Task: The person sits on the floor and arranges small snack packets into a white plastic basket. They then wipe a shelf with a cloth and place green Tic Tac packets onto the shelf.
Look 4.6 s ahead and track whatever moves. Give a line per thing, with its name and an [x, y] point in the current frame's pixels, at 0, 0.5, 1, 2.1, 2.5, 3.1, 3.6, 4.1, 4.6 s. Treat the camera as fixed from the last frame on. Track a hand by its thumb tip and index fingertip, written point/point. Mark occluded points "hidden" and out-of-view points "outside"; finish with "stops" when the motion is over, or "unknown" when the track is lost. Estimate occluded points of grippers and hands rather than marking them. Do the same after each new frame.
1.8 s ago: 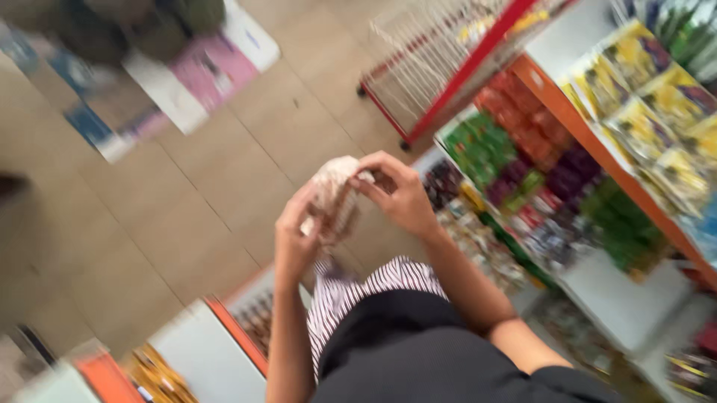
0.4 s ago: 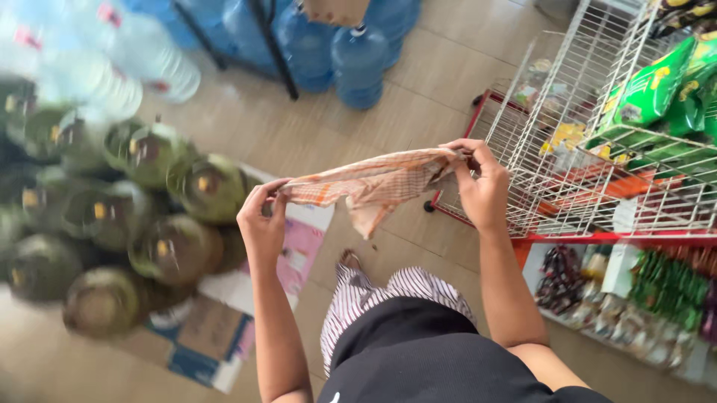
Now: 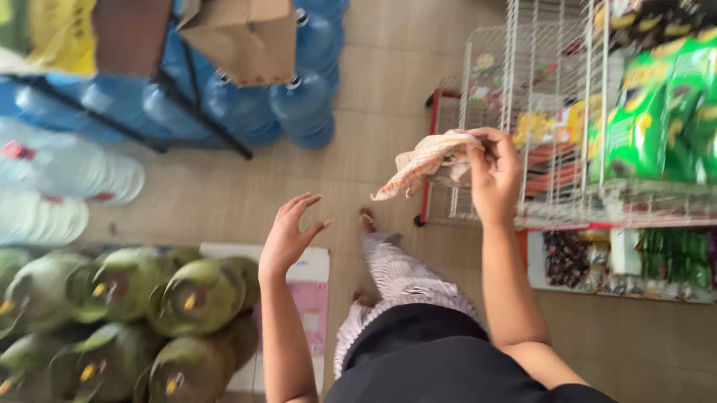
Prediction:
beige checked cloth: [431, 160] outside outside outside outside outside outside outside outside
left hand: [326, 225]/[316, 195] [382, 31]/outside outside outside outside outside outside outside outside
right hand: [470, 143]/[472, 135] outside outside outside outside outside outside outside outside

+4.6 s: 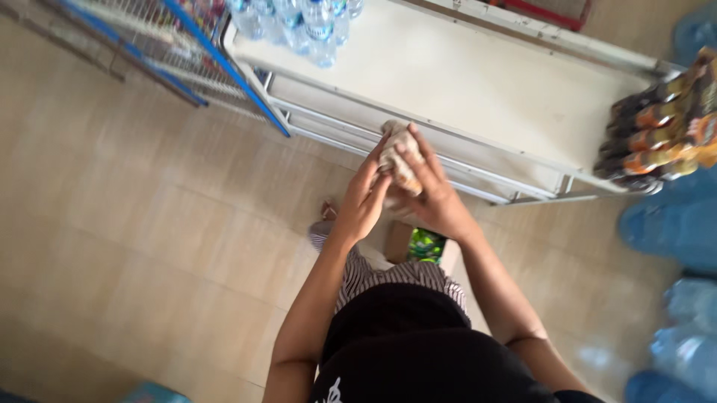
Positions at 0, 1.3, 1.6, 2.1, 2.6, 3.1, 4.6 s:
beige checked cloth: [400, 159] [507, 116] [555, 91] [591, 89] [521, 107] [475, 98] [379, 79]
left hand: [386, 171]/[381, 137] [408, 63]/[408, 40] [404, 67]/[404, 48] [404, 69]/[404, 48] [407, 70]/[406, 48] [403, 72]/[401, 51] [293, 46]/[294, 21]
right hand: [396, 196]/[397, 144] [473, 144]/[495, 110] [539, 84]/[554, 67] [572, 85]/[595, 72] [507, 120]/[510, 92] [466, 122]/[457, 86] [366, 101]/[357, 78]

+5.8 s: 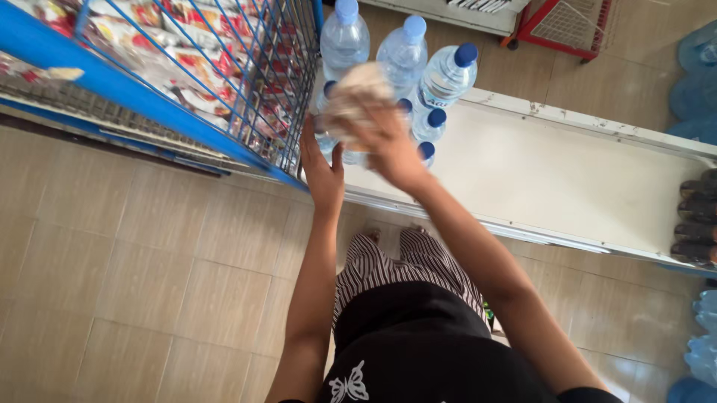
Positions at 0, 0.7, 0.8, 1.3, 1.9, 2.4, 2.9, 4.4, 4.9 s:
beige checked cloth: [358, 101] [357, 104] [359, 92] [399, 122] [457, 115] [437, 137] [379, 122] [387, 121] [387, 121]
left hand: [339, 143]/[309, 121] [322, 134]/[308, 117] [322, 134]/[308, 117] [325, 134]/[310, 117] [324, 136]/[309, 119] [326, 137]/[312, 119] [325, 138]/[309, 121] [227, 213]/[201, 195] outside
right hand: [374, 152]/[342, 117] [366, 131]/[334, 100] [369, 129]/[336, 98] [399, 156]/[374, 122] [440, 154]/[432, 119] [437, 174]/[418, 138] [389, 158]/[354, 126] [308, 209]/[301, 158] [19, 182]/outside

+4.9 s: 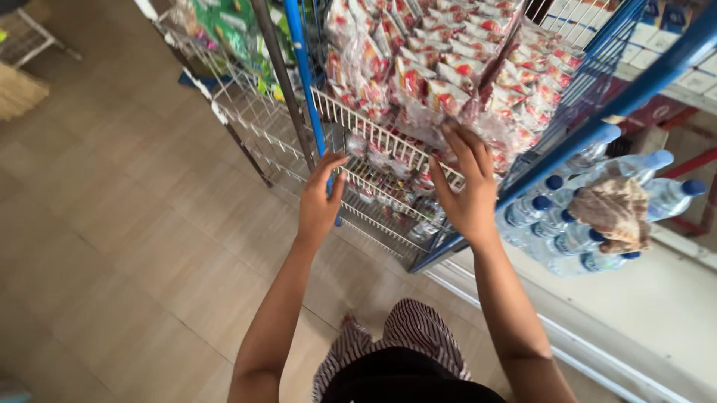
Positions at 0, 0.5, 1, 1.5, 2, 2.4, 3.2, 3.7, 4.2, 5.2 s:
clear bag of red-and-white snack packets: [527, 95] [527, 95] [527, 95] [528, 76] [521, 88] [520, 101] [520, 107] [519, 103] [521, 96] [488, 133]
left hand: [343, 171]/[343, 154] [357, 79]/[366, 44] [359, 60]/[383, 15] [447, 90]/[455, 37] [417, 64]/[450, 32] [463, 129]/[503, 111] [446, 132]/[461, 134] [450, 139]/[473, 119] [452, 147]/[464, 131] [395, 98]/[398, 48]
right hand: [434, 164]/[447, 131] [456, 73]/[456, 27] [437, 109]/[449, 69] [493, 127]/[512, 89] [480, 141]/[512, 102] [465, 159]/[486, 137] [463, 155]/[483, 138] [476, 148]/[483, 129] [466, 149]/[475, 133] [431, 102]/[447, 65]

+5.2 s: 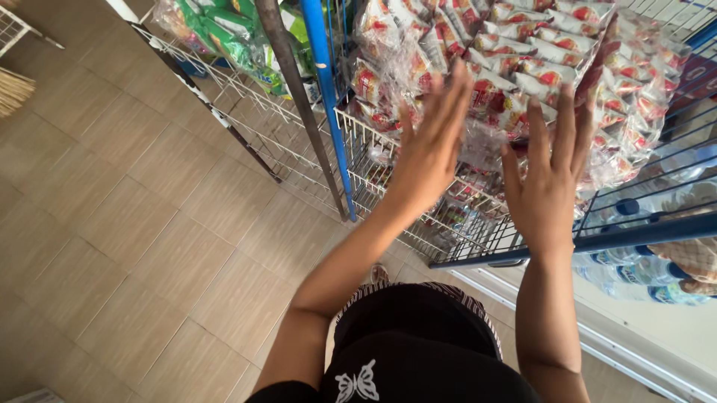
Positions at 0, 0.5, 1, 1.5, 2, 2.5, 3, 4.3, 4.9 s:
left hand: [451, 134]/[468, 81] [462, 225]/[514, 191] [527, 327]/[552, 295] outside outside outside outside outside/[592, 400] outside
right hand: [504, 144]/[534, 99] [532, 230]/[567, 202] [529, 331]/[571, 306] outside outside outside outside outside outside

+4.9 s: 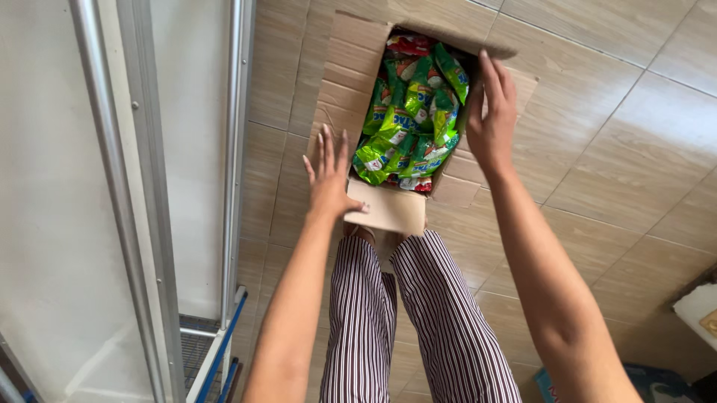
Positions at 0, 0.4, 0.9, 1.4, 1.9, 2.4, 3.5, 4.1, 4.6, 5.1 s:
small cardboard box of snacks: [412, 115] [409, 110] [408, 116] [416, 92] [400, 102] [394, 119] stops
left hand: [367, 212]/[341, 130] [350, 162]/[353, 126] [363, 205]/[327, 162] [366, 163]/[332, 131] [373, 173]/[344, 145] [380, 200]/[362, 176] unknown
right hand: [480, 88]/[485, 56] [471, 68]/[467, 27] [437, 178]/[479, 147] [435, 162]/[472, 126] [430, 140]/[440, 59] [436, 121]/[408, 106] unknown

